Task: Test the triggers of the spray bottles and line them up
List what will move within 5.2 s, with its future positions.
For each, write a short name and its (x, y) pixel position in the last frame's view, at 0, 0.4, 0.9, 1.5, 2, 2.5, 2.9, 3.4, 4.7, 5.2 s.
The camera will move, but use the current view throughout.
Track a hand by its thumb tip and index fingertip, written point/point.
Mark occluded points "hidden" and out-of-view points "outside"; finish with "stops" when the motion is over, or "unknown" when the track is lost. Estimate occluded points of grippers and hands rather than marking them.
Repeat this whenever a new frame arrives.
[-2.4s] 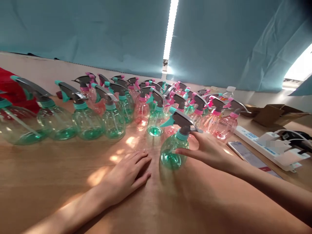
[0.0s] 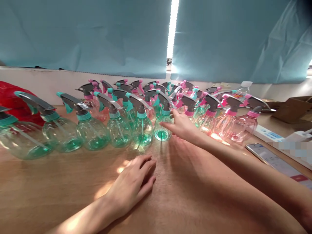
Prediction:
green spray bottle: (163, 124) (164, 128) (186, 158) (221, 165) (216, 159) stops
left hand: (151, 176)/(157, 166) (159, 163)/(161, 155) (187, 177)/(174, 143) (227, 190)/(219, 148) (200, 183)/(195, 151) (188, 177)/(186, 156) stops
right hand: (160, 123)/(168, 115) (163, 126)/(169, 120) (196, 169)/(187, 148) (220, 147)/(208, 134) (208, 140)/(200, 129) (211, 141)/(200, 130) (211, 137)/(211, 138) (211, 140)/(201, 128) (209, 142)/(201, 126) (211, 141)/(202, 131)

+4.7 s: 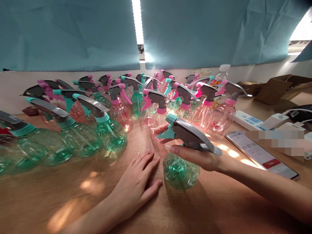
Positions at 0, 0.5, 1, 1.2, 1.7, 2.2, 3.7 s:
right hand: (168, 151)/(160, 131) (171, 149)/(160, 138) (170, 145)/(175, 145) (171, 147)/(165, 137) (170, 149)/(160, 126) stops

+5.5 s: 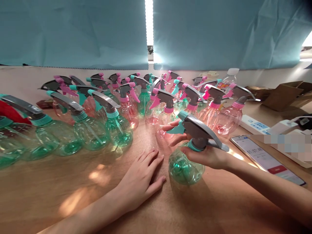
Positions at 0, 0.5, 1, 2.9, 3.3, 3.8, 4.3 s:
left hand: (164, 178)/(164, 157) (164, 177)/(164, 157) (164, 177)/(164, 156) (164, 176)/(165, 157) (166, 178)/(166, 159) (165, 178)/(165, 159) (156, 185)/(158, 165)
right hand: (181, 149)/(167, 127) (182, 149)/(172, 137) (183, 148)/(169, 131) (184, 150)/(169, 127) (182, 148)/(170, 136) (175, 149)/(172, 124) (189, 168)/(189, 144)

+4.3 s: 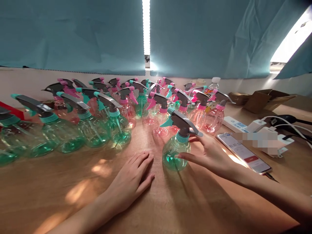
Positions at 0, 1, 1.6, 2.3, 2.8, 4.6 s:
green spray bottle: (177, 149) (141, 125) stops
pink spray bottle: (161, 120) (161, 120) (161, 120) (161, 119) (166, 136) (182, 146)
left hand: (153, 175)/(155, 159) (136, 177)/(141, 162) (136, 177)/(141, 162) (138, 173)/(143, 161) (154, 172)/(152, 151) (160, 168)/(160, 149)
right hand: (180, 156)/(181, 138) (137, 128)/(144, 115) (153, 118)/(156, 118) (156, 116)/(163, 108) (163, 135)/(166, 125) (173, 127)/(171, 130)

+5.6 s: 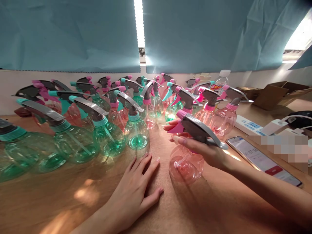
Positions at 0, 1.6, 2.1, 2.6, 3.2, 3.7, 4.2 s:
pink spray bottle: (187, 159) hidden (190, 174) stops

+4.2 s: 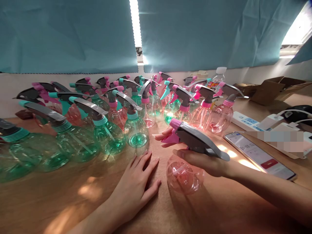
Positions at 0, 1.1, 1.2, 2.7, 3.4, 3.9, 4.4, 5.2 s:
right hand: (177, 153)/(161, 139) (176, 159)/(161, 125) (176, 159)/(161, 125) unknown

